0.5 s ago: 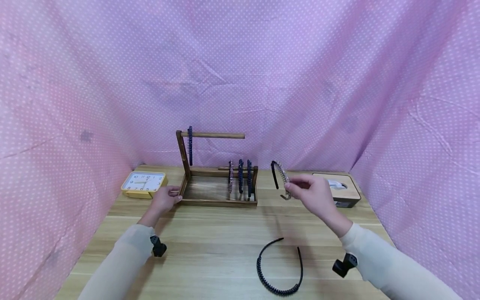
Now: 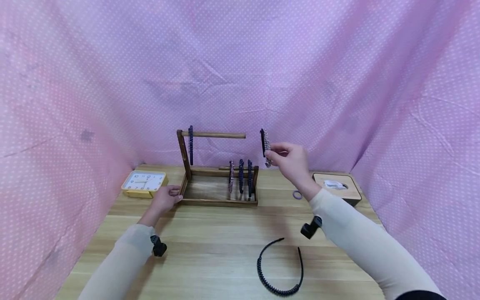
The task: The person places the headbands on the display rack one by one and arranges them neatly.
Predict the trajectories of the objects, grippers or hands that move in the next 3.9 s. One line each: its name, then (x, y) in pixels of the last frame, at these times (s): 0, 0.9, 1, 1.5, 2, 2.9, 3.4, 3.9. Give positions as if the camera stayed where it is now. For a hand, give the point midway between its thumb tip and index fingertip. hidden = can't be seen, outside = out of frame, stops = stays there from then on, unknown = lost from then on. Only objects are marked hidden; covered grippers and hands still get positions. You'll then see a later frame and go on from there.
silver beaded headband: (265, 146) (219, 138) (213, 139) (203, 143) stops
right hand: (265, 150) (217, 137) (210, 139) (200, 143) (197, 143) (215, 149) (255, 195) (287, 247)

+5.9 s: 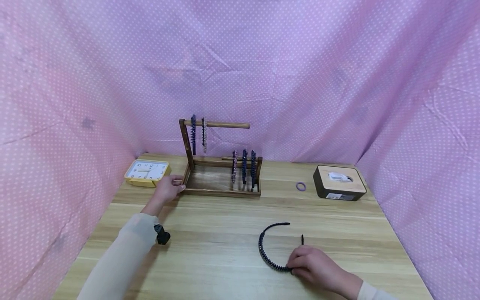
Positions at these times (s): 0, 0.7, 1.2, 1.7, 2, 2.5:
black toothed headband: (279, 248) (288, 224) (298, 194) (285, 147) (266, 131) (242, 123)
right hand: (288, 274) (293, 241) (303, 207) (286, 158) (265, 139) (240, 128)

